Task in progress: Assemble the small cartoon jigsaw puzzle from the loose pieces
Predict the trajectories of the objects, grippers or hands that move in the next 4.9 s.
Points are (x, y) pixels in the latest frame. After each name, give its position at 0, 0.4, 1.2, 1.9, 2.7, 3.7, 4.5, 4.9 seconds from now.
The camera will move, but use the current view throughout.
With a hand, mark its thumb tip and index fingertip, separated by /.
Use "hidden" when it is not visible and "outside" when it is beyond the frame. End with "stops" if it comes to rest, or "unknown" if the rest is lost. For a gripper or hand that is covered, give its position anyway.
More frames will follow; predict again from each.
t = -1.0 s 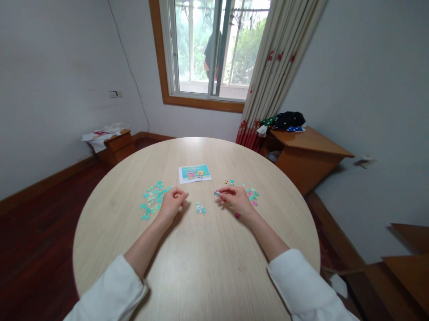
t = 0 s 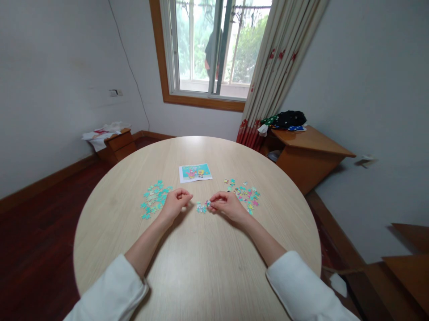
pink and blue puzzle piece: (208, 204) (204, 206) (202, 204) (195, 197) (195, 195) (197, 195) (197, 195) (200, 199)
left hand: (194, 195)/(189, 198) (202, 203)/(200, 200) (204, 206)/(202, 201) (196, 199)/(194, 194) (197, 198)/(194, 193) (198, 197)/(195, 194) (198, 197)/(195, 195) (201, 200)/(199, 198)

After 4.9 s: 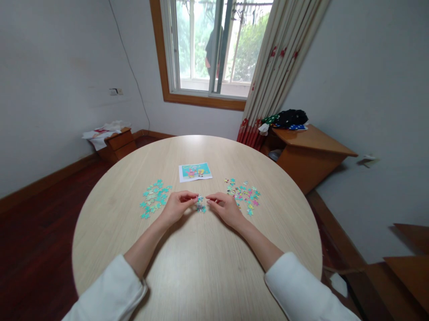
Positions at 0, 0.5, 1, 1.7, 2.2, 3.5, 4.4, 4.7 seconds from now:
pink and blue puzzle piece: (200, 199) (203, 202) (206, 199) (203, 210) (202, 220) stops
left hand: (201, 200)/(199, 197) (203, 203)/(202, 200) (195, 194)/(192, 195) (190, 190)/(188, 194) stops
right hand: (208, 201)/(205, 200) (207, 201)/(204, 202) (209, 199)/(207, 201) (206, 209)/(206, 212) (205, 219)/(206, 222) (206, 221)/(206, 223) (248, 183)/(246, 182) (246, 184)/(245, 184)

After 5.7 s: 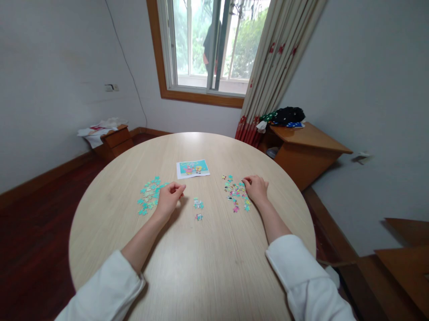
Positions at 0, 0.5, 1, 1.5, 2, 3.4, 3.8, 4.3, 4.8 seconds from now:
turquoise and white puzzle piece: hidden hidden (243, 181) (230, 179) (199, 200) (199, 206) stops
left hand: (187, 185)/(183, 193) (186, 185)/(182, 193) (186, 186)/(182, 193) (189, 187)/(185, 194) (197, 198)/(195, 199) (199, 204)/(197, 202) (199, 206)/(199, 205) stops
right hand: (245, 180)/(244, 181) (245, 180)/(244, 180) (243, 181)/(244, 180) (228, 181)/(229, 178) (199, 204)/(199, 199) (200, 211)/(198, 206) stops

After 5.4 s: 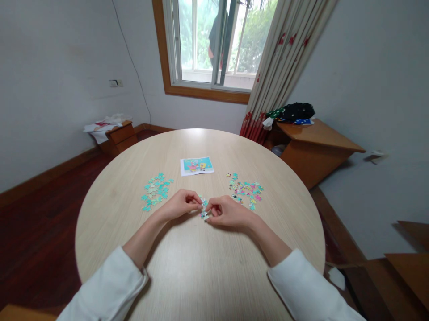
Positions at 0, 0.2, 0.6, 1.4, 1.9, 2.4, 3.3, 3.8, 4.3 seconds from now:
left hand: (203, 208)/(202, 207) (203, 210)/(202, 211) (201, 213)/(201, 215) (201, 214)/(201, 216) (203, 216)/(202, 217) (202, 215)/(202, 217) (197, 200)/(197, 202) (197, 200)/(199, 199) (197, 202)/(200, 202)
right hand: (209, 221)/(207, 216) (210, 228)/(208, 224) (210, 227)/(207, 224) (211, 224)/(210, 224) (209, 224)/(210, 225) (208, 222)/(209, 223) (207, 222)/(204, 213) stops

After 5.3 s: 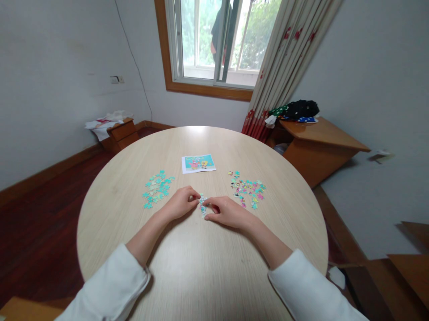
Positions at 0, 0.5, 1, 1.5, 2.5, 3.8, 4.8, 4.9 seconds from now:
pink and blue puzzle piece: (203, 210) (206, 217) stops
turquoise and white puzzle piece: (204, 216) (206, 223) stops
left hand: (198, 201)/(202, 201) (198, 200)/(201, 201) (199, 196)/(199, 199) (194, 190)/(186, 197) stops
right hand: (206, 218)/(203, 210) (209, 225)/(206, 217) (208, 214)/(214, 217) (222, 192)/(229, 200) (267, 184)/(261, 181) (264, 183)/(259, 181) (244, 184)/(243, 182) (244, 184)/(243, 183)

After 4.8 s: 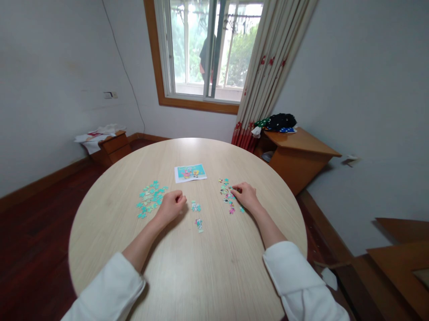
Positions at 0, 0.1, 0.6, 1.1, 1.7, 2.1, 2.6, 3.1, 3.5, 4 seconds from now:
right hand: (232, 190)/(231, 189) (232, 190)/(231, 189) (232, 191)/(232, 189) (232, 191)/(231, 189) (232, 192)/(231, 189) (234, 189)/(232, 187) (246, 188)/(241, 186) (245, 188)/(241, 187) (250, 188)/(245, 186) (253, 191)/(248, 190)

